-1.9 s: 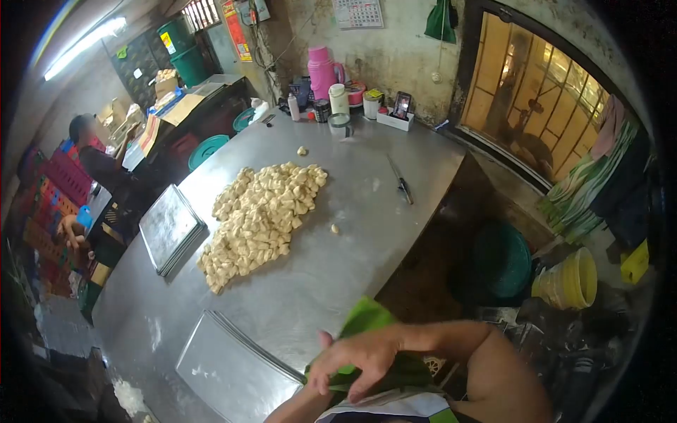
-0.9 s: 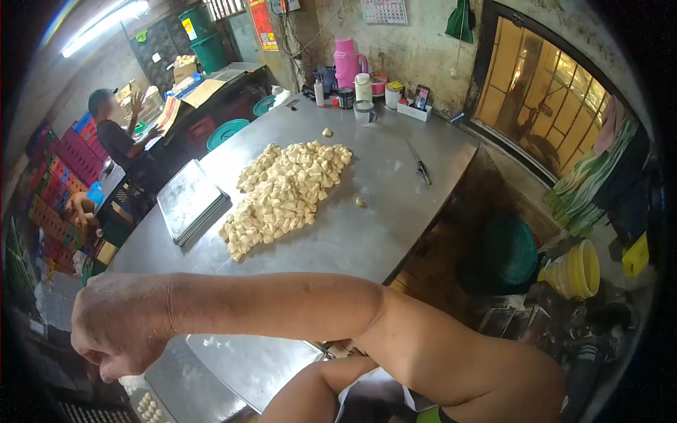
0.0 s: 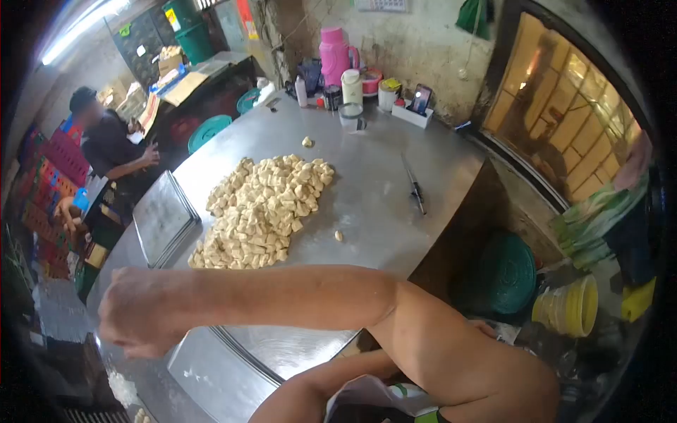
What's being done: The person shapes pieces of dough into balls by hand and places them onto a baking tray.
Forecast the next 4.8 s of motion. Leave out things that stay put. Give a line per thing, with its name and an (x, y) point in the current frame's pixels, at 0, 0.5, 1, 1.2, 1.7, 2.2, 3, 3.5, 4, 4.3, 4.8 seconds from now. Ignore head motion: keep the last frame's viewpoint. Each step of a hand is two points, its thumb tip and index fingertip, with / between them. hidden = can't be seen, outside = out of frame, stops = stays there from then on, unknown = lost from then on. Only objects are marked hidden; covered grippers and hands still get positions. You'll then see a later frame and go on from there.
dough piece: hidden hidden hidden (289, 202) (304, 320) (280, 328) hidden hidden hidden hidden (192, 350)
dough piece: hidden hidden hidden hidden (315, 296) (319, 291) hidden hidden hidden hidden (200, 341)
left hand: (419, 317)/(422, 306) (325, 281)/(327, 275) (294, 205)/(296, 190) (294, 213)/(301, 198) (306, 324)/(303, 300) (292, 330)/(291, 318) (285, 322)/(282, 314) (282, 316)/(280, 308) (273, 304)/(270, 297) (281, 288)/(280, 286) (196, 352)/(188, 347)
right hand: (137, 349)/(139, 337) (336, 230)/(335, 230) (309, 203)/(306, 201) (304, 229)/(304, 227) (317, 292)/(321, 291) (316, 295)/(316, 289) (344, 298)/(342, 293) (317, 283)/(312, 277) (307, 268)/(304, 262) (292, 276)/(296, 268) (200, 344)/(196, 340)

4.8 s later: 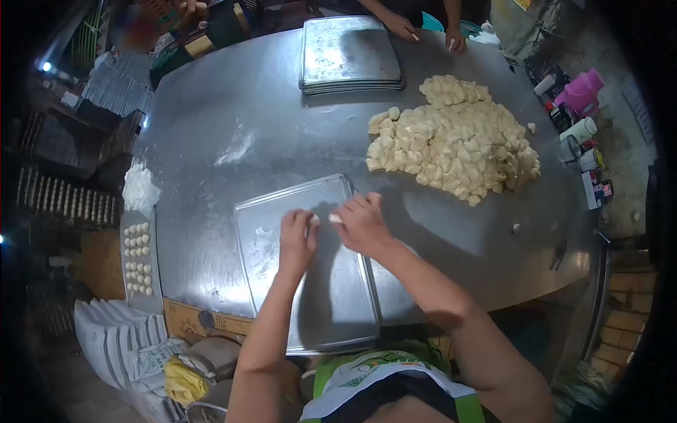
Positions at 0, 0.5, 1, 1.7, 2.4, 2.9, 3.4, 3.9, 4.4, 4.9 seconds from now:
metal baking tray: (309, 270) (309, 264) (320, 254) stops
dough piece: hidden hidden hidden hidden hidden hidden hidden (361, 246) (318, 231) (318, 231)
dough piece: hidden hidden hidden hidden hidden hidden hidden (387, 238) (337, 227) (337, 227)
left hand: (316, 226)/(311, 214) (251, 242)/(233, 247) (370, 187)/(363, 175) (420, 274)/(422, 267) (440, 237)/(443, 230) (438, 230)/(443, 219) (452, 207)/(448, 203) (359, 256)/(358, 242) (326, 247)/(316, 231) (424, 140)/(423, 134)
right hand: (337, 223)/(337, 216) (370, 286)/(378, 275) (482, 157)/(483, 159) (478, 304)/(482, 298) (483, 242)/(485, 236) (470, 221)/(471, 211) (469, 205)/(471, 204) (394, 245)/(393, 233) (402, 195)/(405, 188) (477, 204)/(479, 203)

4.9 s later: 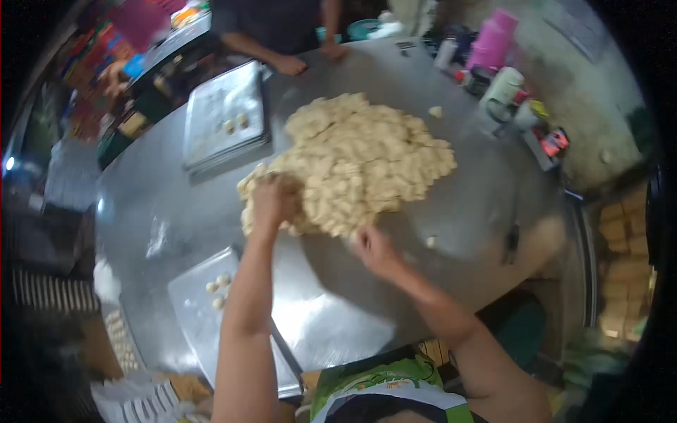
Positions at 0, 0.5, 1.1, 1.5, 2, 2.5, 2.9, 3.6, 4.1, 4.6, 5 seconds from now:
dough piece: (358, 237) hidden hidden hidden (369, 285) (238, 312) stops
left hand: (284, 192)/(281, 186) (316, 315)/(314, 310) (313, 286)/(313, 278) (317, 296)/(317, 289) (300, 315)/(298, 307) (234, 323)/(222, 311) (282, 271)/(277, 256) (319, 322)/(319, 316) (324, 310)/(322, 302) (324, 296)/(325, 287) (330, 277)/(332, 269)
right hand: (355, 241)/(359, 238) (406, 321)/(413, 317) (394, 283)/(393, 276) (390, 277)/(389, 270) (359, 293)/(356, 283) (236, 317)/(233, 312) (343, 190)/(347, 181) (401, 317)/(406, 311) (389, 298)/(387, 293) (386, 274)/(385, 271) (380, 271)/(377, 258)

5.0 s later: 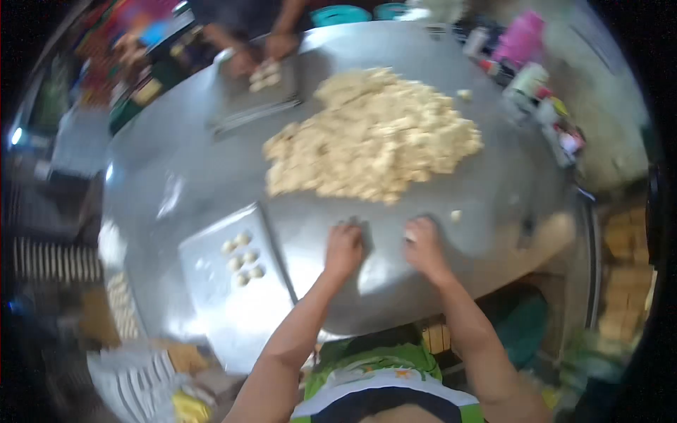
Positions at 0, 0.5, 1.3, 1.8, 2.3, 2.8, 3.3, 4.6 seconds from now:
dough piece: (409, 236) (260, 301) (265, 298) stops
left hand: (357, 242)/(359, 233) (244, 309)/(240, 298) (384, 182)/(394, 166) (342, 291)/(340, 286) (346, 277)/(347, 269) (333, 267)/(335, 257) (320, 290)/(322, 276) (337, 185)/(336, 170)
right hand: (408, 238)/(407, 225) (265, 308)/(258, 300) (414, 165)/(412, 156) (430, 308)/(434, 300) (405, 271)/(407, 266) (408, 247)/(408, 241) (384, 261)/(382, 249) (384, 222)/(387, 215)

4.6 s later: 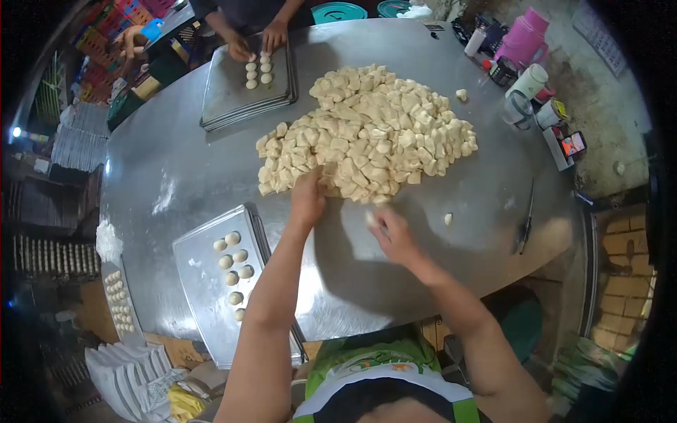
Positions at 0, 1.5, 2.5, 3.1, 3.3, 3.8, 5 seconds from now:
dough piece: (372, 219) hidden (265, 329) stops
dough piece: hidden hidden hidden (327, 172) (322, 269) hidden hidden
dough piece: hidden hidden hidden (382, 230) (419, 303) hidden hidden
left hand: (325, 186)/(325, 171) (341, 222)/(339, 217) (248, 337)/(236, 326) (330, 194)/(324, 170) (323, 275)/(319, 261) (345, 279)/(344, 270) (328, 210)/(326, 207)
right hand: (372, 225)/(375, 218) (394, 207)/(398, 207) (319, 302)/(323, 298) (382, 235)/(385, 223) (413, 306)/(419, 295) (369, 268)/(371, 263) (351, 218)/(354, 210)

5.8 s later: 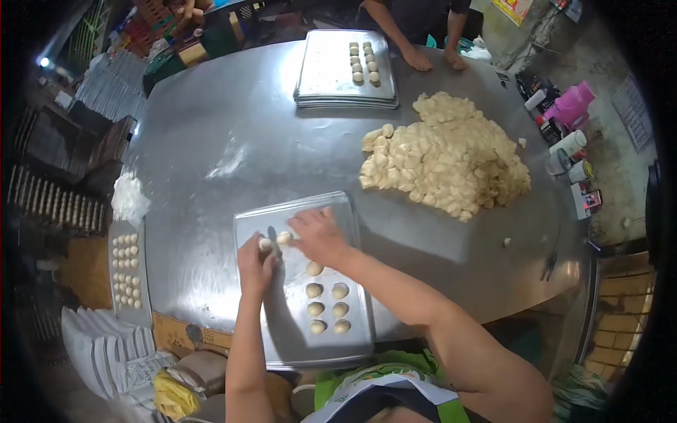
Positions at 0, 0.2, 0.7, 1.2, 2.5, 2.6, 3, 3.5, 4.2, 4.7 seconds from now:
dough piece: hidden hidden (393, 164) hidden hidden (373, 273) (268, 262) stops
dough piece: hidden hidden (463, 288) hidden (452, 260) (410, 260) (290, 259) stops
dough piece: hidden hidden hidden hidden hidden hidden hidden hidden (410, 259) (406, 276)
dough piece: hidden hidden hidden hidden hidden hidden hidden (432, 159) (497, 194) (544, 227)
left hand: (268, 253)/(262, 237) (283, 253)/(274, 236) (394, 162)/(391, 154) (438, 242)/(436, 232) (402, 274)/(410, 263) (370, 282)/(374, 269) (271, 268)/(265, 256) (379, 209)/(379, 195) (413, 274)/(411, 262) (412, 284)/(411, 274)
right hand: (299, 236)/(296, 229) (381, 183)/(383, 175) (458, 291)/(462, 286) (474, 246)/(475, 242) (449, 265)/(452, 254) (411, 267)/(411, 254) (299, 255)/(298, 248) (429, 163)/(433, 159) (476, 295)/(480, 292) (535, 250)/(543, 239)

